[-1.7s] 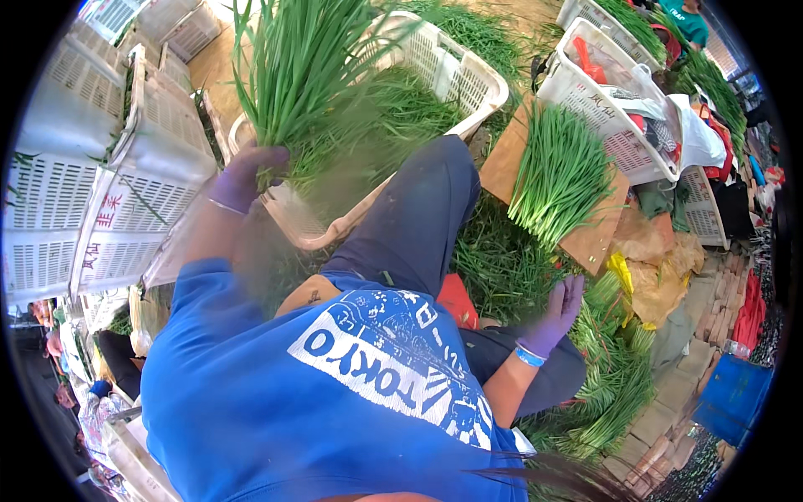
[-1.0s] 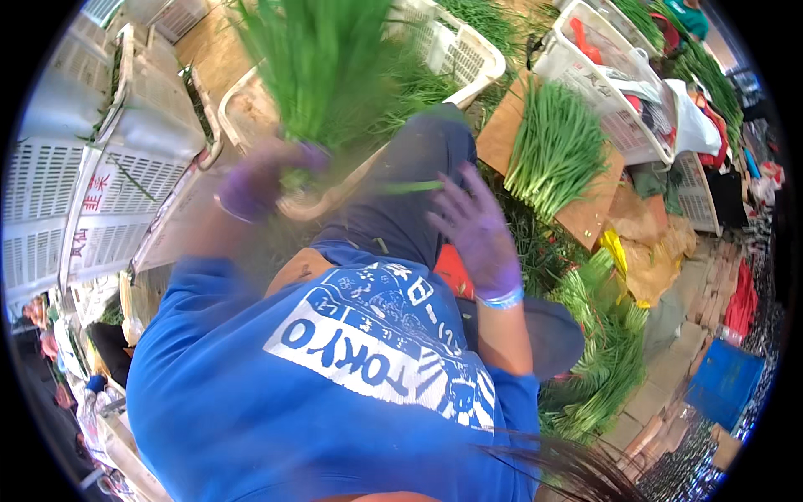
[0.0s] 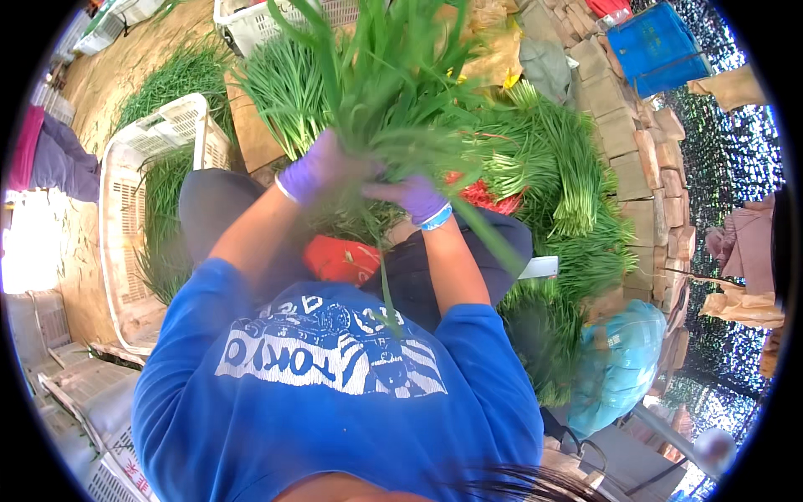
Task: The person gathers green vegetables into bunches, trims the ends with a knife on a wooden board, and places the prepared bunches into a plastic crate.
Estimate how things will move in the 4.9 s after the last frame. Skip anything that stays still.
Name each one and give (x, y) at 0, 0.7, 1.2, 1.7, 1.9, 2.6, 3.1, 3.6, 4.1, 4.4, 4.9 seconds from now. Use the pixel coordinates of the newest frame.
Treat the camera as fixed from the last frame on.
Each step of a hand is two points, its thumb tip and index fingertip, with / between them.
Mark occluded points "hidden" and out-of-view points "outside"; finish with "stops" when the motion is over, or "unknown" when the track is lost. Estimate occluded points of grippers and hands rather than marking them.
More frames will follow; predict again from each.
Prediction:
bunch of green chives: (383, 100) (334, 183) (311, 222) (317, 222) (296, 230) (263, 286) (262, 301) (279, 299) (263, 312) (252, 294) (243, 262)
left hand: (385, 174)/(387, 122) (354, 228)/(355, 198) (295, 242)/(308, 230) (299, 290)/(307, 259) (270, 323)/(278, 288) (222, 362)/(228, 320) (229, 366)/(232, 323) (220, 373)/(220, 336) (212, 357)/(216, 314) (225, 349)/(211, 303) (246, 336)/(217, 289)
right hand: (365, 187)/(368, 158) (327, 197)/(339, 159) (264, 290)/(243, 262) (319, 231)/(299, 236) (340, 203)/(316, 200) (490, 157)/(482, 147) (293, 255)/(301, 235) (422, 195)/(416, 166) (283, 258)/(245, 239) (263, 192)/(260, 189) (240, 121)/(220, 124)

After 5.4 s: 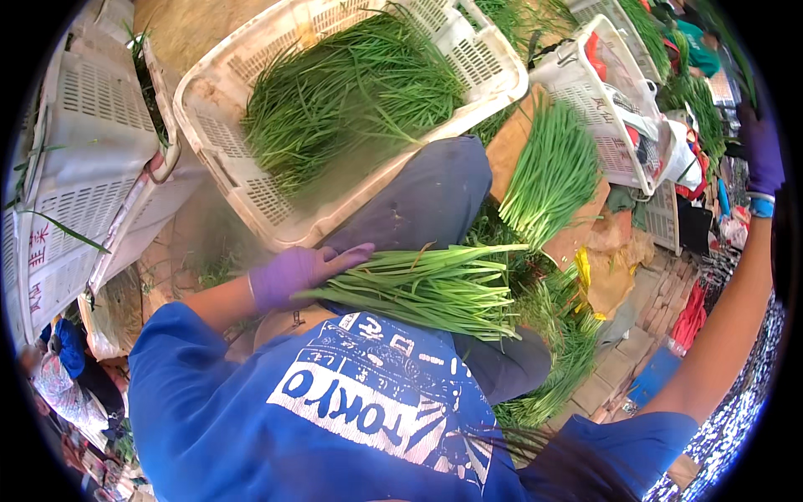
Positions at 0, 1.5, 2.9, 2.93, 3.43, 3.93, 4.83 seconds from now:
bunch of green chives: (414, 286) (421, 232) hidden hidden (389, 229) stops

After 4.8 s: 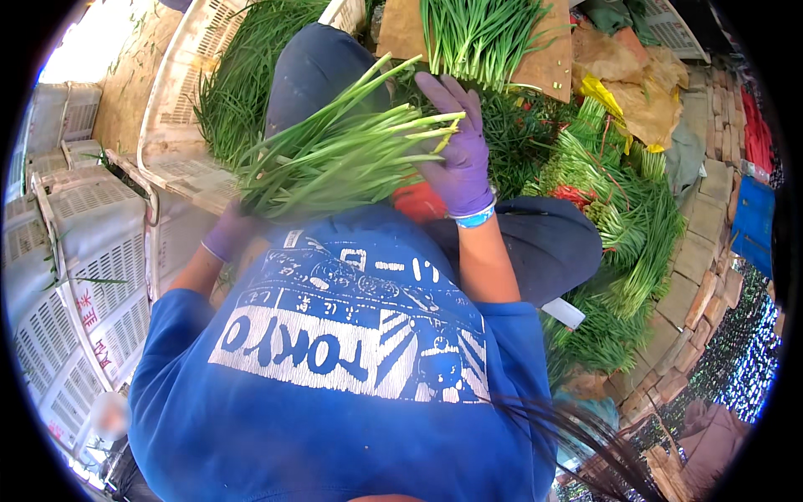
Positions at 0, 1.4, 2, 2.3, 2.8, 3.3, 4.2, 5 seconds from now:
bunch of green chives: (336, 161) (349, 174) (349, 181) (351, 176) (350, 171) (349, 169) (339, 171) (349, 175)
left hand: (274, 225)/(280, 196) (276, 222)/(269, 190) (278, 219)/(275, 189) (281, 217)/(278, 190) (276, 218)/(271, 186) (281, 217)/(276, 184) (271, 208)/(278, 186) (274, 207)/(276, 183)
right hand: (414, 150)/(402, 134) (438, 151)/(429, 147) (455, 160)/(439, 155) (599, 176)/(577, 155) (447, 146)/(435, 148) (481, 165)/(461, 148) (410, 198)/(389, 175) (561, 177)/(551, 160)

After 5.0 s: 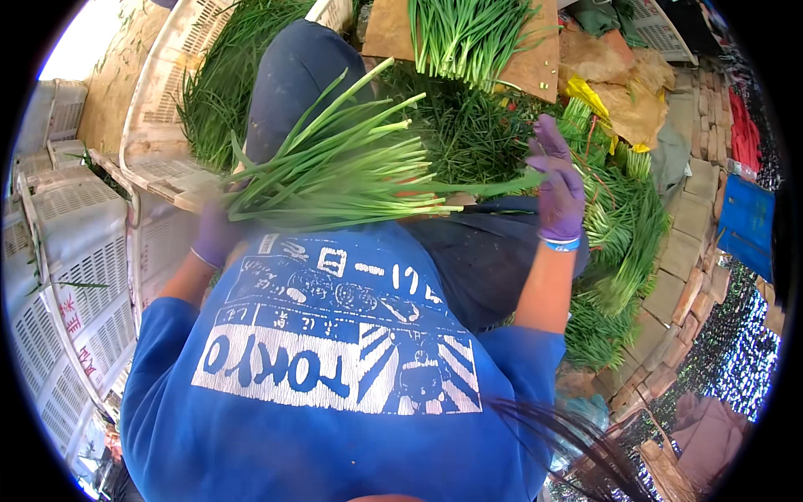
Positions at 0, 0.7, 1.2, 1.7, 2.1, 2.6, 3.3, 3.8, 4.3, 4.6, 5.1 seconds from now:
bunch of green chives: (333, 176) (309, 162) (322, 169) (318, 174) (323, 173) (326, 169) (331, 176) (339, 184) (337, 185) (344, 188) (337, 189)
left hand: (256, 209)/(258, 184) (248, 215)/(240, 184) (255, 217)/(244, 175) (249, 206)/(250, 181) (254, 213)/(250, 183) (256, 214)/(248, 182) (267, 212)/(267, 187) (273, 219)/(263, 178) (272, 216)/(266, 186) (280, 211)/(273, 174) (272, 210)/(270, 179)
right hand: (549, 175)/(539, 159) (356, 179)/(380, 152) (519, 172)/(545, 167) (388, 177)/(379, 167) (561, 173)/(552, 158) (403, 131)/(403, 126) (456, 130)/(466, 95) (481, 155)/(483, 135) (399, 125)/(378, 118) (511, 161)/(503, 149) (346, 106)/(336, 93)

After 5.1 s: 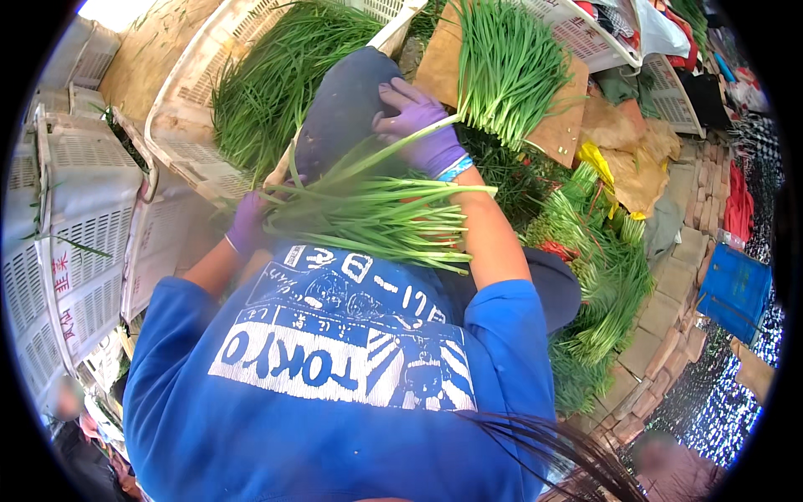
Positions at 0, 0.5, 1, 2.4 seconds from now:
bunch of green chives: (364, 213) (344, 200) (528, 189) (609, 243)
left hand: (297, 220)/(303, 190) (260, 191)/(278, 157) (469, 135)/(494, 112) (508, 237)/(544, 218)
right hand: (390, 137)/(383, 123) (498, 194)/(540, 116) (564, 157)/(559, 110) (643, 224)/(643, 188)

